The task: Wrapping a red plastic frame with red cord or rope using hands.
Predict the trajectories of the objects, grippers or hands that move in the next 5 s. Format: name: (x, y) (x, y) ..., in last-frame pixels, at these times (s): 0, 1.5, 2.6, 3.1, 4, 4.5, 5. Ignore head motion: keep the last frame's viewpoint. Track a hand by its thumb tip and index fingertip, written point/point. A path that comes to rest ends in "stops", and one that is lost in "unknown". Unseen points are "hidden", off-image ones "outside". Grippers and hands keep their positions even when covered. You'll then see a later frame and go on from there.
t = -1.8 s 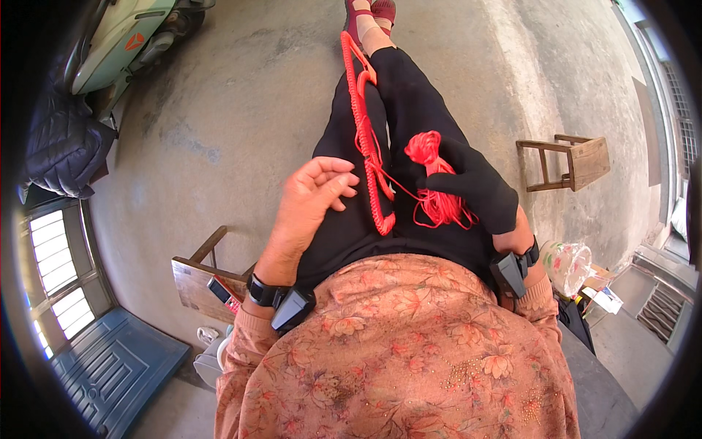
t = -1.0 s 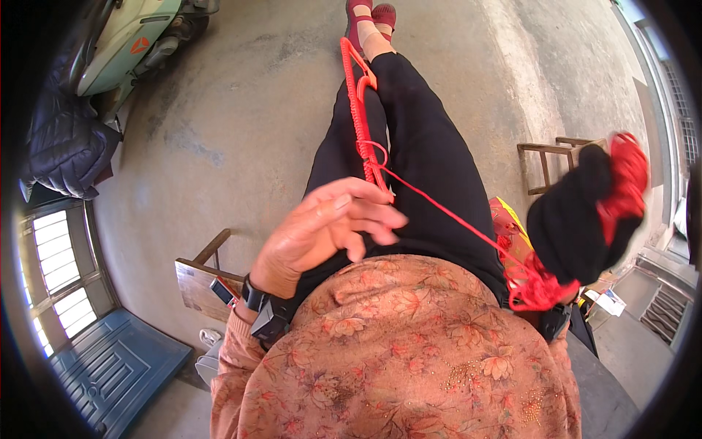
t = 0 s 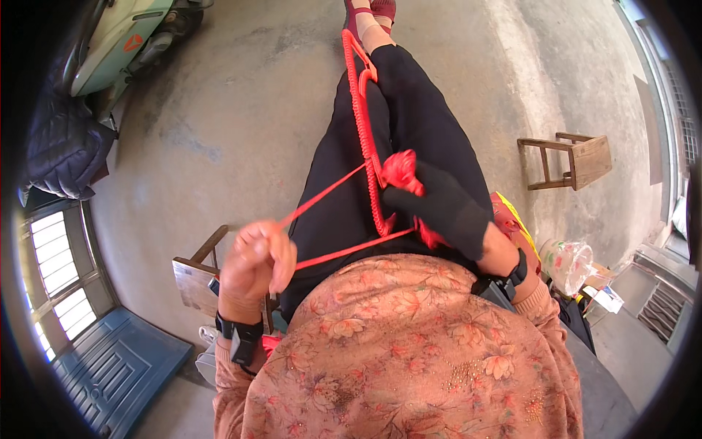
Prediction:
red plastic frame: (367, 132) (367, 132) (367, 132) (367, 130) (373, 128) (366, 122) (358, 120)
red cord bundle: (411, 192) (149, 215) (294, 156) (358, 189) (522, 161) (465, 185) (453, 191)
left hand: (258, 242)/(276, 255) (51, 237)/(73, 176) (304, 167)/(302, 139) (371, 192)/(362, 161) (362, 135)/(385, 140) (345, 119)/(372, 130) (339, 119)/(365, 126)
right hand: (390, 194)/(388, 180) (459, 154)/(435, 120) (399, 157)/(388, 157) (392, 204)/(391, 182) (558, 125)/(532, 124) (461, 172)/(460, 167) (446, 186)/(452, 174)

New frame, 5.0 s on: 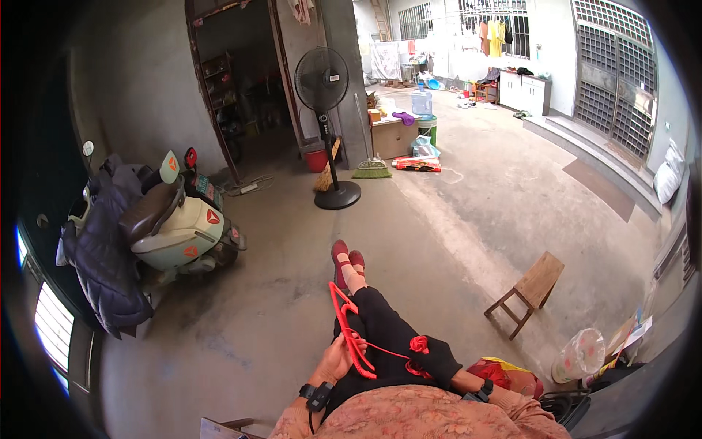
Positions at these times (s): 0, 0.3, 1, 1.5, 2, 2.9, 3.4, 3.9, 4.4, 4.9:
red cord bundle: (418, 354) (416, 351) (419, 349) (424, 348) (428, 348) (431, 346) (432, 347) (433, 347) (467, 332) (481, 335)
right hand: (411, 352)/(415, 345) (409, 352)/(413, 345) (411, 346)/(413, 337) (415, 343)/(418, 339) (422, 341)/(424, 337) (425, 336)/(425, 336) (425, 336)/(425, 336) (426, 335)/(425, 336) (461, 315)/(457, 314) (485, 303)/(482, 316)

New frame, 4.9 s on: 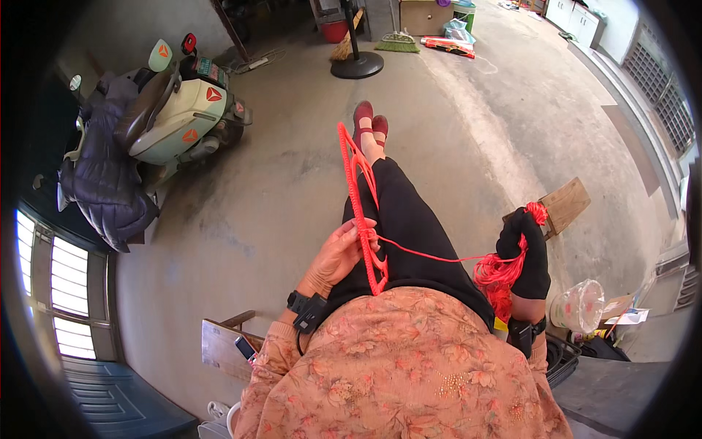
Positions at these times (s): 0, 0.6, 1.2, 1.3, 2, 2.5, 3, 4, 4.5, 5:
red plastic frame: (363, 209) (372, 198) (370, 198) (368, 219) (333, 244) (335, 251) (337, 248) (330, 250) stops
red cord bundle: (513, 252) (500, 262) (481, 249) (470, 249) (435, 248) (437, 263) (451, 266) (465, 266) (456, 252) (434, 254)
left hand: (355, 226)/(372, 222) (375, 233)/(380, 231) (435, 218)/(432, 213) (413, 222)/(411, 224) (398, 245)/(399, 252) (404, 270)/(404, 274) (404, 261)/(407, 264) (404, 261)/(402, 257) (398, 251)/(398, 261) (400, 254)/(399, 263)
right hand: (526, 214)/(518, 229) (508, 232)/(496, 239) (459, 243)/(462, 242) (451, 236)/(450, 239) (415, 242)/(416, 246) (418, 261)/(417, 262) (434, 256)/(432, 262) (458, 243)/(451, 256) (437, 242)/(434, 239) (421, 261)/(416, 243)

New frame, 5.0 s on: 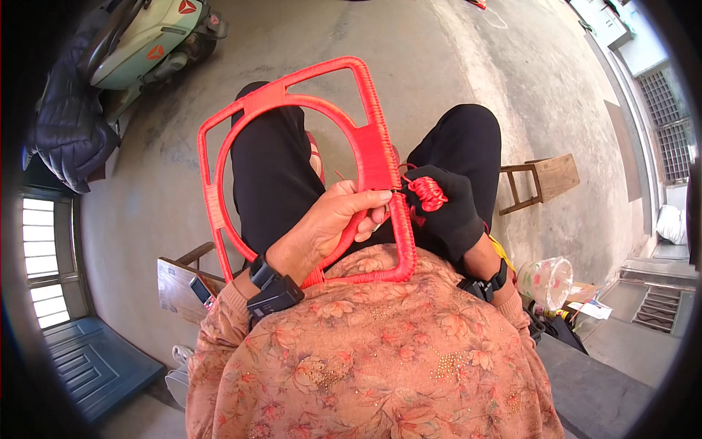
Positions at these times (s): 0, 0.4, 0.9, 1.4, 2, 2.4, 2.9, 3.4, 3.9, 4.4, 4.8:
red cord bundle: (426, 198) (419, 186) (545, 209) (429, 218) (373, 213) (381, 232) (507, 175) (449, 208) (440, 197) (466, 186) (358, 166)
left hand: (387, 192)/(384, 203) (383, 189)/(383, 199) (377, 184)/(377, 196) (366, 164)/(378, 168) (358, 155)/(379, 156) (350, 153)/(372, 154) (369, 177)/(381, 176) (376, 180)/(386, 184) (381, 180)/(388, 191) (376, 178)/(381, 183) (357, 164)/(370, 160)
right hand: (408, 203)/(406, 181) (401, 187)/(404, 167) (562, 185)/(554, 185) (441, 234)/(429, 204) (408, 195)/(415, 138) (377, 233)/(369, 184) (523, 166)/(521, 155) (430, 185)/(420, 166) (454, 152)/(439, 153) (459, 161)/(461, 141) (394, 204)/(375, 174)

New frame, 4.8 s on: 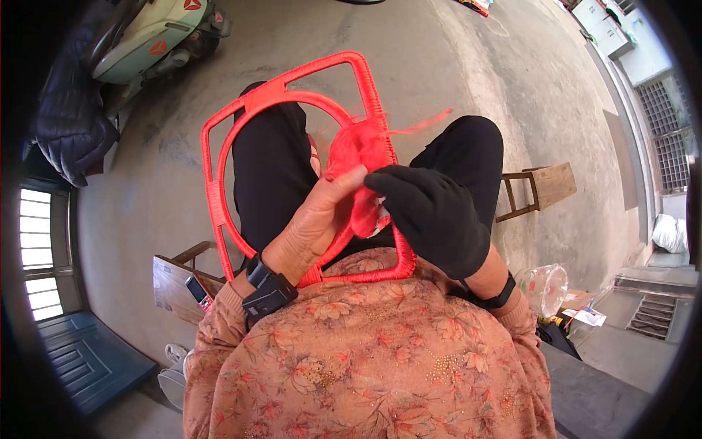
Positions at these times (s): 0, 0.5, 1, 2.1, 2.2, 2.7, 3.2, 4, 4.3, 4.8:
red cord bundle: (362, 170) (367, 178) (404, 188) (499, 203) (515, 202) (431, 207) (452, 214) (365, 206) (439, 189) (522, 201)
left hand: (360, 168)/(373, 164) (394, 210)/(392, 180) (392, 215)/(396, 179) (390, 187)/(392, 189) (390, 187)/(392, 188) (392, 194)/(394, 191) (368, 163)/(390, 179) (352, 148)/(379, 156) (369, 168)/(384, 182) (384, 188)/(393, 193)
right hand: (396, 208)/(379, 179) (417, 214)/(411, 189) (450, 177)/(427, 171) (497, 180)/(496, 178) (509, 181)/(507, 180) (413, 192)/(408, 187) (451, 212)/(444, 188) (386, 198)/(378, 157) (460, 176)/(464, 155) (528, 180)/(524, 172)

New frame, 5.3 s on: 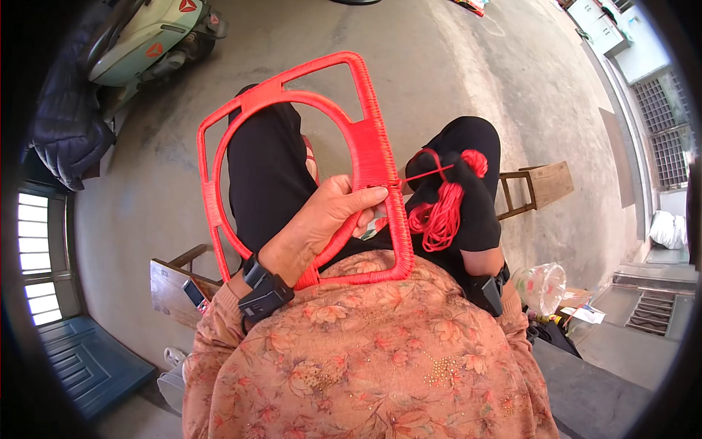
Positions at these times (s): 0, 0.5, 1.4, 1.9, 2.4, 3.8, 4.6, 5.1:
red plastic frame: (297, 173) (298, 173) (296, 172) (240, 155) (159, 167) (280, 179) (281, 167) (275, 174)
red cord bundle: (448, 203) (443, 199) (464, 202) (461, 224) (427, 221) (399, 196) (418, 183) (421, 187)
left hand: (386, 190)/(390, 197) (386, 189)/(388, 192) (388, 199)/(383, 194) (217, 134)/(269, 141) (137, 212)/(157, 192) (368, 194)/(368, 199) (374, 175)/(371, 177) (366, 167)/(375, 178)
right hand: (448, 172)/(431, 175) (450, 151)/(451, 166) (480, 226)/(479, 208) (475, 243)/(468, 221) (396, 218)/(374, 200) (373, 187)/(374, 193) (428, 126)/(420, 142) (420, 138)/(413, 151)

